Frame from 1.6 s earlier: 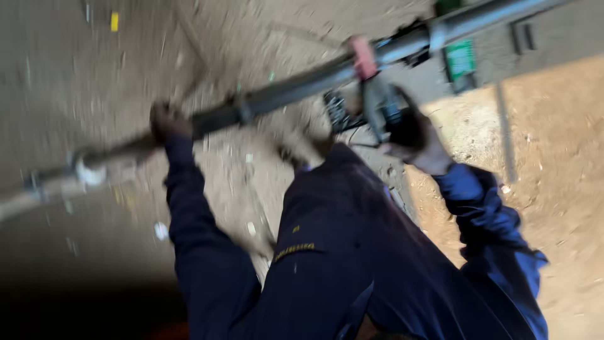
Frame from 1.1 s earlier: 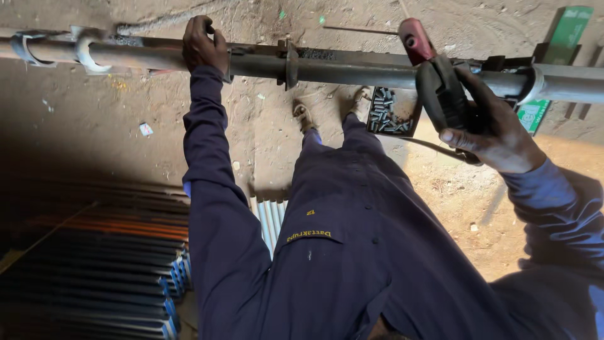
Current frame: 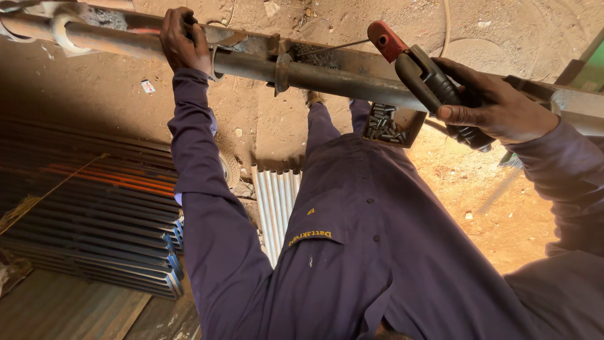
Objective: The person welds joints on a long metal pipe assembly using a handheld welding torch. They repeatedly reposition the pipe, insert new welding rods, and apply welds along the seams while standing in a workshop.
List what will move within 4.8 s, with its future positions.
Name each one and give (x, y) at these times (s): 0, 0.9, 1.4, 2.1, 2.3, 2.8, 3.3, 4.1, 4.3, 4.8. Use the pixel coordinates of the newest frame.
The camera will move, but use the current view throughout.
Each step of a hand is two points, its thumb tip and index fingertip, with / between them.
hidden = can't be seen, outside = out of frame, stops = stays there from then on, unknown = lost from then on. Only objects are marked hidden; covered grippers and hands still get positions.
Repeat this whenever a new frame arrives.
red and black electrode holder with welding rod: (423, 80) (422, 81) (420, 83) (435, 131) (403, 183) (324, 194) (309, 184) (301, 188) (305, 177) (302, 171)
long steel pipe with collars: (280, 70) (285, 69) (285, 70) (298, 55) (307, 55) (309, 47) (308, 48) (304, 48) (299, 41) (291, 44)
left hand: (194, 27)/(190, 16) (201, 25)/(195, 14) (198, 27)/(196, 14) (213, 16)/(209, 2) (217, 14)/(211, 2) (225, 7)/outside (222, 3)/outside (222, 2)/outside outside outside
right hand: (441, 114)/(432, 66) (440, 125)/(435, 68) (437, 124)/(432, 73) (416, 184)/(456, 120) (372, 227)/(426, 181) (291, 214)/(344, 200) (279, 206)/(329, 189) (273, 206)/(322, 191) (279, 200)/(325, 180) (276, 192)/(322, 170)

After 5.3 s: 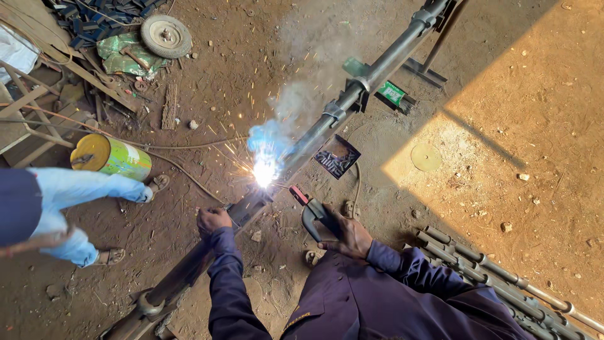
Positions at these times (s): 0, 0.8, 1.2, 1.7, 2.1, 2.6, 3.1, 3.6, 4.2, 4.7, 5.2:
red and black electrode holder with welding rod: (317, 214) (326, 210) (359, 209) (363, 213) (349, 220) (351, 219) (347, 224) (346, 226) (346, 227) (349, 217) (361, 198)
left hand: (214, 209)/(210, 209) (211, 204)/(196, 205) (238, 210)/(224, 203) (227, 209)/(208, 196) outside outside outside outside outside outside (265, 219)/(254, 197)
right hand: (321, 246)/(327, 203) (330, 240)/(336, 199) (361, 240)/(370, 205) (364, 246)/(374, 209) (351, 252)/(359, 212) (354, 252)/(362, 214) (352, 255)/(356, 217) (351, 259)/(358, 220) (350, 258)/(357, 220) (350, 249)/(359, 211) (359, 232)/(371, 192)

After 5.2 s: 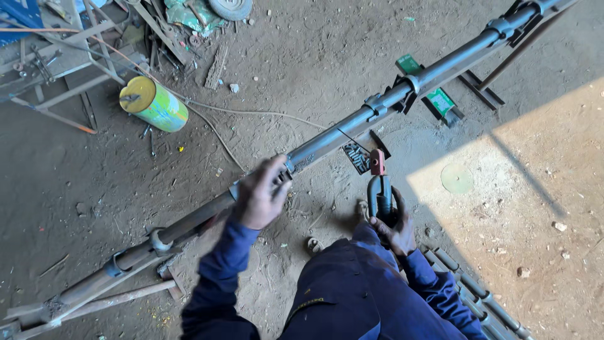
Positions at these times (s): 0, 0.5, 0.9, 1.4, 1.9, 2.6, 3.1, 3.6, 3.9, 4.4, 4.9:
red and black electrode holder with welding rod: (380, 189) (417, 157) (473, 131) (453, 136) (419, 180) (418, 207) (462, 223) (483, 224) (479, 218) (470, 220) (471, 217)
left hand: (286, 181)/(282, 157) (355, 207)/(360, 185) (391, 189)/(395, 167) (352, 180)/(350, 158) (253, 178)/(230, 161) (250, 203)/(233, 177) (364, 172)/(365, 160) (365, 148)/(359, 140) (361, 148)/(356, 140) (367, 143)/(363, 138) (367, 149)/(366, 135)
right hand: (370, 220)/(392, 187) (411, 186)/(427, 157) (464, 155)/(481, 132) (444, 162)/(463, 136) (404, 200)/(435, 177) (400, 234)/(433, 207) (448, 248)/(476, 224) (474, 248)/(494, 226) (470, 244)/(490, 220) (460, 245)/(482, 221) (461, 243)/(481, 219)

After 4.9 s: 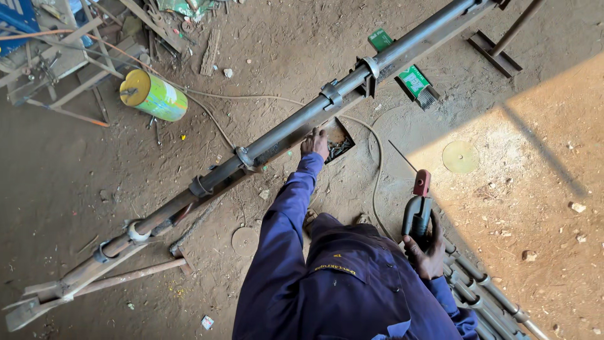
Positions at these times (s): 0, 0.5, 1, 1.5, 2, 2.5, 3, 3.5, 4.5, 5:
red and black electrode holder with welding rod: (418, 211) (401, 198) (350, 187) (324, 192) (317, 192) (314, 191) (304, 189) (298, 183) (320, 158) (307, 170)
small metal pin: hidden (308, 182) (248, 189) (218, 169) (219, 168) (216, 169) (219, 168) (217, 168) hidden hidden
left hand: (324, 140)/(324, 125) (312, 179)/(309, 174) (254, 184)/(249, 176) (218, 173)/(215, 168) (220, 169)/(216, 166) (216, 169)/(214, 168) (219, 169)/(217, 169) (218, 169)/(215, 166) (187, 200)/(175, 195) (189, 200)/(179, 198)
right hand: (404, 238)/(431, 212) (394, 226)/(414, 196) (344, 216)/(366, 183) (315, 220)/(340, 188) (307, 219)/(334, 188) (307, 221)/(328, 188) (297, 218)/(317, 184) (288, 214)/(312, 179) (326, 185)/(330, 150) (309, 198)/(319, 163)

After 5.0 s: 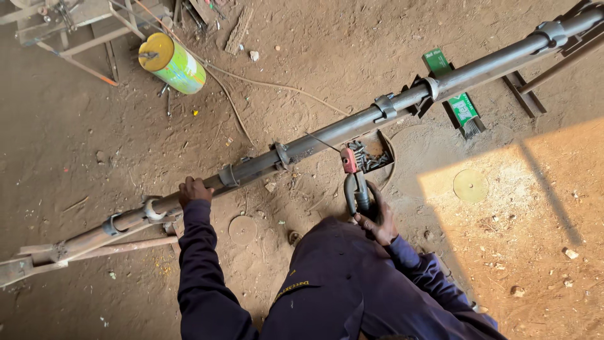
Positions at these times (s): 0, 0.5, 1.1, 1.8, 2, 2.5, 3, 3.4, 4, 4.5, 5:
red and black electrode holder with welding rod: (356, 186) (332, 208) (297, 228) (319, 202) (325, 195) (347, 175) (350, 167) (348, 168) (342, 176) (335, 184) (317, 188)
long steel pipe with collars: (281, 156) (285, 153) (290, 151) (284, 152) (281, 153) (278, 155) (277, 156) (279, 156) (286, 156) (295, 152) (290, 152)
right hand: (355, 215)/(368, 181) (328, 239)/(348, 206) (295, 261)/(310, 222) (318, 232)/(330, 195) (325, 226)/(338, 187) (352, 207)/(361, 166) (360, 197)/(360, 159) (356, 199)/(360, 160) (345, 207)/(355, 163) (333, 222)/(347, 174) (320, 221)/(332, 178)

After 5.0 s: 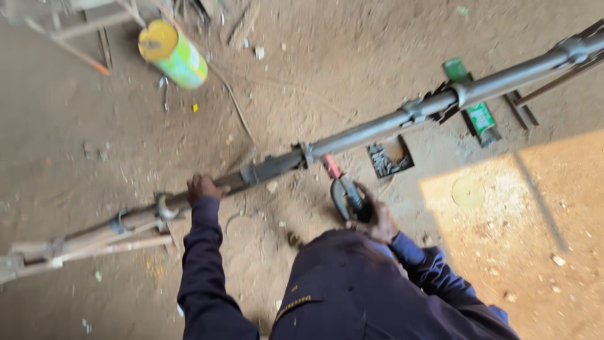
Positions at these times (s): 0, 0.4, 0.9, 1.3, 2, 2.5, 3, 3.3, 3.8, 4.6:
red and black electrode holder with welding rod: (344, 192) (347, 183) (350, 183) (352, 184) (352, 185) (343, 193) (344, 187) (349, 183) (369, 161) (365, 162)
left hand: (228, 189)/(212, 181) (225, 184)/(206, 174) (225, 185)/(207, 178) (227, 187)/(208, 179) (229, 185)/(211, 178) (230, 183)/(216, 177) (220, 186)/(209, 180) (218, 188)/(205, 185) stops
right hand: (348, 226)/(359, 183) (347, 212)/(359, 173) (348, 217)/(365, 177) (348, 217)/(366, 178) (346, 218)/(367, 179) (334, 225)/(358, 186) (339, 222)/(361, 181) (345, 217)/(363, 174) (363, 191)/(383, 155) (368, 193)/(378, 153)

